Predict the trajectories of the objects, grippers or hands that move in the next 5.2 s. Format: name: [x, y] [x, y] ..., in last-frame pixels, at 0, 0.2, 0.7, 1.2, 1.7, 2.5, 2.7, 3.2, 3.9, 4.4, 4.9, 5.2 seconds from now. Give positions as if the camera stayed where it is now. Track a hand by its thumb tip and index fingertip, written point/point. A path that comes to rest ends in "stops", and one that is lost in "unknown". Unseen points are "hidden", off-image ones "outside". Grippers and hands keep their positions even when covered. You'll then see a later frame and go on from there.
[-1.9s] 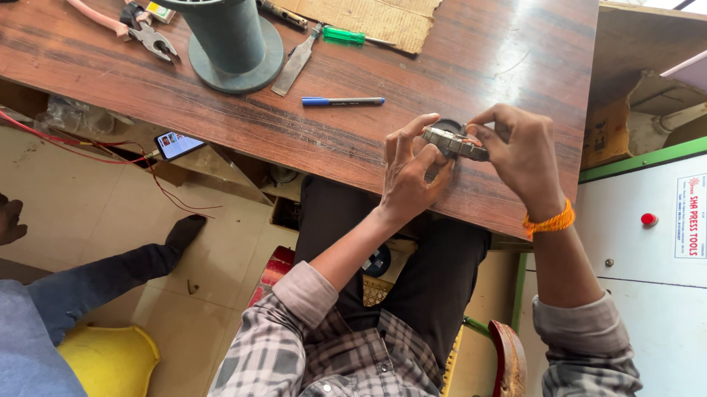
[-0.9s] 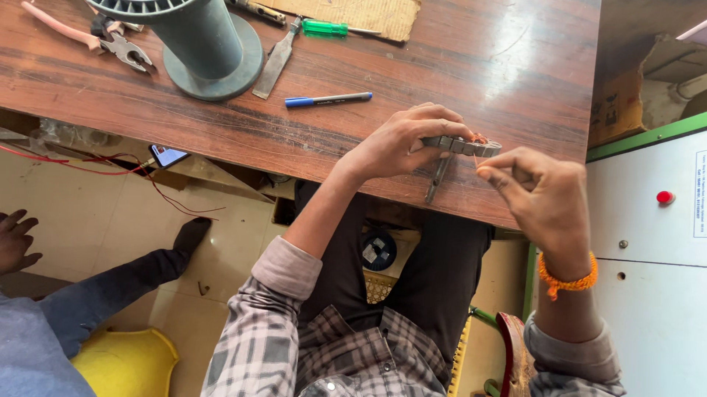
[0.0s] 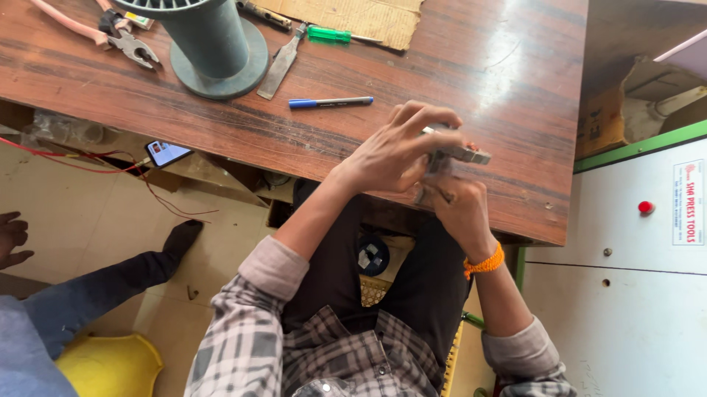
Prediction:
grey fan stator with copper windings and shaft: [460, 151] [462, 152] [445, 143] [443, 143] [443, 145] [445, 143] [456, 149] [461, 148] [462, 149] [457, 145] [451, 145] [442, 143]
left hand: [430, 164]/[462, 146] [427, 180]/[444, 172] [438, 175]/[431, 169] [440, 164]/[434, 166] [442, 175]/[436, 174] [435, 152]/[427, 146] [445, 159]/[456, 131] [453, 161]/[460, 133] [446, 158]/[459, 131] [430, 169]/[463, 155] [442, 180]/[437, 176] [448, 172]/[444, 175]
right hand: [424, 183]/[422, 177] [427, 197]/[427, 189] [459, 169]/[461, 163] [456, 134]/[453, 129] [454, 132]/[453, 129] [470, 118]/[473, 115] [487, 120]/[488, 116] [516, 154]/[511, 147] [461, 185]/[451, 178] [435, 191]/[426, 184] [468, 174]/[472, 168] [464, 137]/[465, 130]

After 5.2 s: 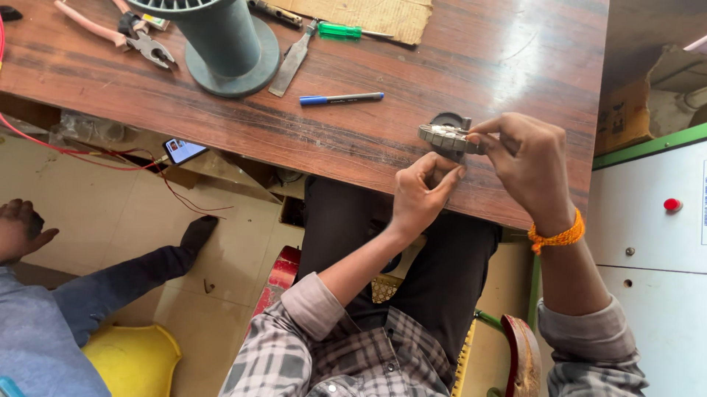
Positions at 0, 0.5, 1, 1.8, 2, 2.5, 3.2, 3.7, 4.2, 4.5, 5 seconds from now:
grey fan stator with copper windings and shaft: [454, 139] [464, 140] [473, 146] [473, 145] [475, 146] [477, 148] [470, 146] [459, 141] [470, 145] stops
left hand: [461, 169]/[456, 172] [462, 157]/[458, 148] [464, 164]/[478, 137] [461, 159]/[479, 134] [460, 160]/[480, 134] [460, 164]/[482, 137] [439, 175]/[440, 169] [453, 159]/[440, 158] [462, 159]/[455, 160] [461, 163]/[482, 135] [455, 161]/[480, 136]
right hand: [476, 133]/[478, 126] [499, 109]/[502, 105] [500, 163]/[503, 157] [479, 173]/[478, 168] [479, 179]/[475, 171] [446, 169]/[447, 165] [452, 198]/[447, 185] [475, 149]/[482, 144] [483, 111]/[484, 106] [510, 112]/[515, 107] [480, 169]/[485, 164]

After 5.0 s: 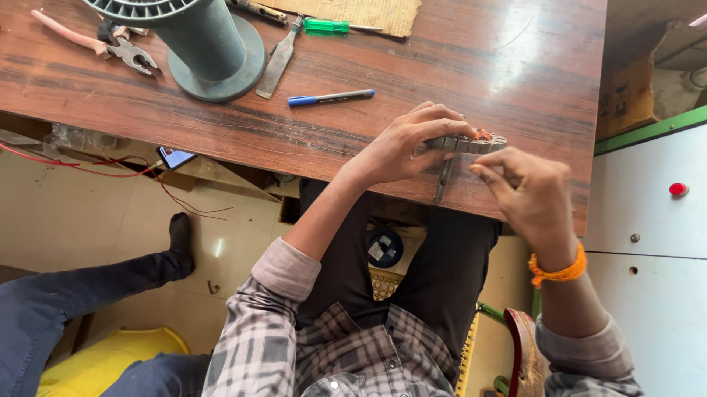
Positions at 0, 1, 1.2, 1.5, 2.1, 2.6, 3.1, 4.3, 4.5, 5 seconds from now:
grey fan stator with copper windings and shaft: [466, 142] [466, 144] [464, 143] [451, 138] [455, 139] [469, 144] [466, 145] [465, 143] [463, 143] [448, 139]
left hand: [450, 156]/[475, 130] [434, 177]/[449, 169] [438, 171]/[441, 164] [454, 172]/[446, 167] [451, 156]/[446, 152] [457, 157]/[473, 129] [455, 158]/[469, 131] [427, 172]/[440, 166] [436, 169]/[434, 162] [452, 164]/[440, 165]
right hand: [476, 164]/[481, 158] [439, 190]/[438, 181] [467, 189]/[466, 174] [469, 149]/[476, 143] [476, 110]/[474, 107] [506, 102]/[512, 101] [474, 171]/[480, 164] [440, 187]/[437, 176] [465, 192]/[461, 176] [461, 131]/[466, 127]

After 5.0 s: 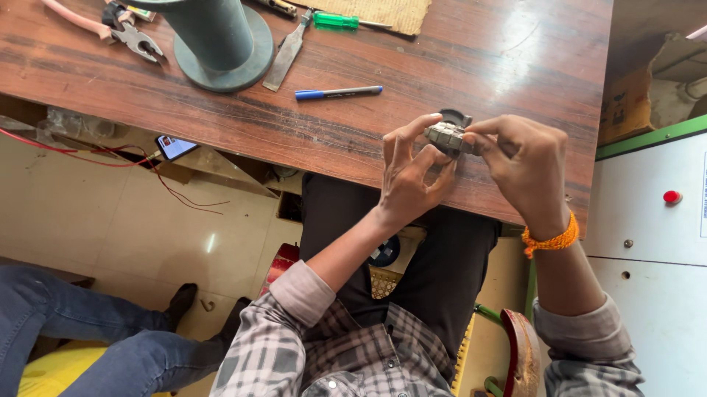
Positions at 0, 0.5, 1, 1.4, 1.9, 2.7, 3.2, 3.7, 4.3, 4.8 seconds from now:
grey fan stator with copper windings and shaft: [453, 139] [464, 142] [475, 149] [473, 147] [471, 145] [459, 141] [457, 140] [473, 149] stops
left hand: [456, 164]/[445, 164] [464, 161]/[455, 158] [462, 164]/[476, 136] [465, 161]/[477, 133] [442, 158]/[478, 145] [445, 162]/[434, 162] [449, 155]/[439, 157] [460, 161]/[474, 134] [459, 161]/[477, 133] [446, 158]/[472, 133]
right hand: [468, 131]/[473, 126] [492, 109]/[495, 106] [515, 152]/[518, 149] [475, 177]/[479, 170] [444, 170]/[440, 163] [469, 161]/[476, 156] [474, 115]/[473, 109] [512, 126]/[518, 123] [475, 173]/[474, 168] [447, 170]/[443, 163]

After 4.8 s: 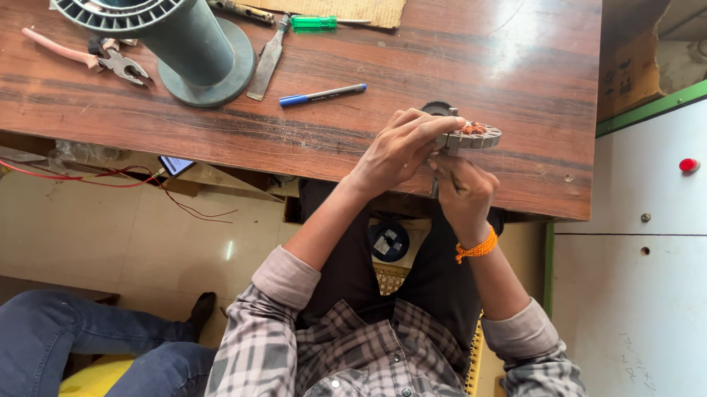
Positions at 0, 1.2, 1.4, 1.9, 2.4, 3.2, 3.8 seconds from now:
grey fan stator with copper windings and shaft: [465, 137] [443, 138] [452, 139] [462, 145] [466, 130] [467, 127] [461, 125]
left hand: [439, 149]/[460, 122] [440, 153]/[428, 155] [441, 155]/[430, 156] [444, 158]/[454, 136] [447, 141]/[462, 114] stops
right hand: [441, 162]/[436, 155] [455, 118]/[453, 112] [462, 111]/[464, 106] [481, 106]/[487, 101] [501, 130]/[505, 123] [446, 162]/[441, 157] [443, 164]/[439, 155]

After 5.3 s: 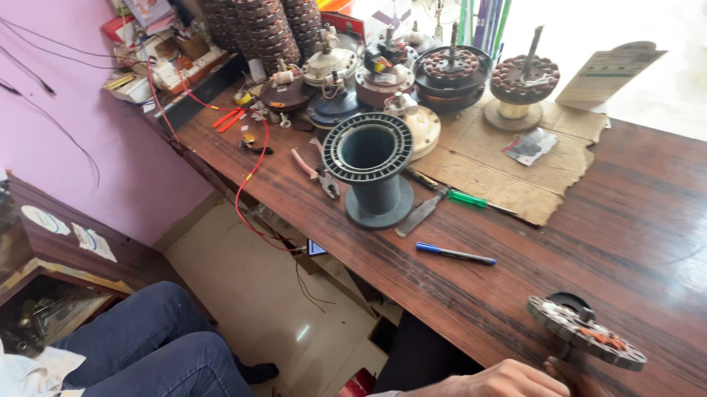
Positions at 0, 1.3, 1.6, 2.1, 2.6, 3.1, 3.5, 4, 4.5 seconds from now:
grey fan stator with copper windings and shaft: [583, 332] [579, 324] [580, 321] [574, 318] [569, 315] [593, 326] [601, 338] stops
left hand: outside [549, 383]/[579, 350] [550, 359]/[563, 350] [564, 356]/[560, 347] [568, 353]/[564, 353] [584, 337]/[582, 334] [586, 346]/[608, 325] [584, 347]/[603, 327] [579, 346]/[606, 320]
right hand: [546, 358]/[550, 346] [563, 374]/[558, 362] [566, 376]/[566, 364] [595, 345]/[601, 341] [589, 337]/[616, 342] [626, 297]/[639, 294] [682, 342]/[697, 343] [593, 382]/[603, 384] [575, 355]/[565, 345]

